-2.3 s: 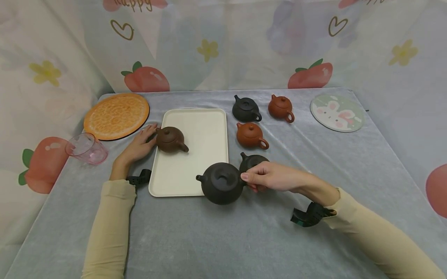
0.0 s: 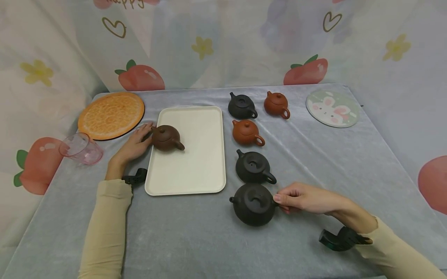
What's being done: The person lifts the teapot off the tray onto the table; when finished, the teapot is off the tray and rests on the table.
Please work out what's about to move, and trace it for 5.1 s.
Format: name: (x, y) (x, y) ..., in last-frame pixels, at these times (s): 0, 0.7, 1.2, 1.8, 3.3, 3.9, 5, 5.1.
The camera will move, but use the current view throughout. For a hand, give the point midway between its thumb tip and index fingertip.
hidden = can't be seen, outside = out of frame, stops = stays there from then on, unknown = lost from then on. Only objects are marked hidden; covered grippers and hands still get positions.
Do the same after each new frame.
black clay teapot: (254, 204) (267, 207) (280, 207) (297, 205) (306, 162) (299, 148) (286, 133) (286, 132)
right hand: (284, 208) (298, 212) (311, 213) (331, 211) (332, 172) (321, 157) (305, 140) (304, 140)

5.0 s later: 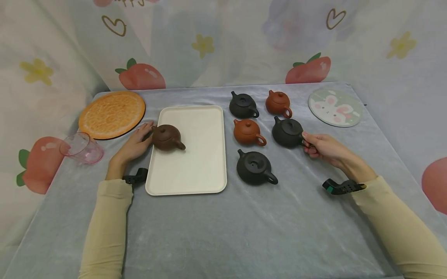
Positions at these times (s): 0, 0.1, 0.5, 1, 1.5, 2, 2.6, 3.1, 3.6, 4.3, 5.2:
right hand: (307, 140) (306, 139) (304, 140) (308, 138) (283, 120) (223, 131) (191, 143) (177, 146) (178, 146) (181, 147) (183, 153)

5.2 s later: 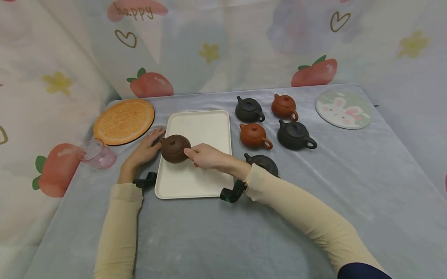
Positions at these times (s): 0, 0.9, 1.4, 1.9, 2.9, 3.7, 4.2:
dark brown clay teapot: (175, 149) (183, 162) (191, 166) (196, 170) (205, 184) (215, 190) (219, 194)
right hand: (190, 157) (201, 172) (209, 176) (215, 182) (227, 195) (238, 202) (243, 207)

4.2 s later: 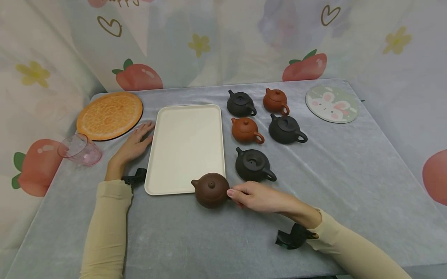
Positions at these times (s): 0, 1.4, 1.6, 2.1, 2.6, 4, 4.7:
dark brown clay teapot: (212, 190) (242, 197) (246, 197) (254, 199) (262, 201) (297, 194) (299, 172)
right hand: (236, 202) (265, 212) (270, 213) (278, 215) (287, 218) (324, 215) (324, 191)

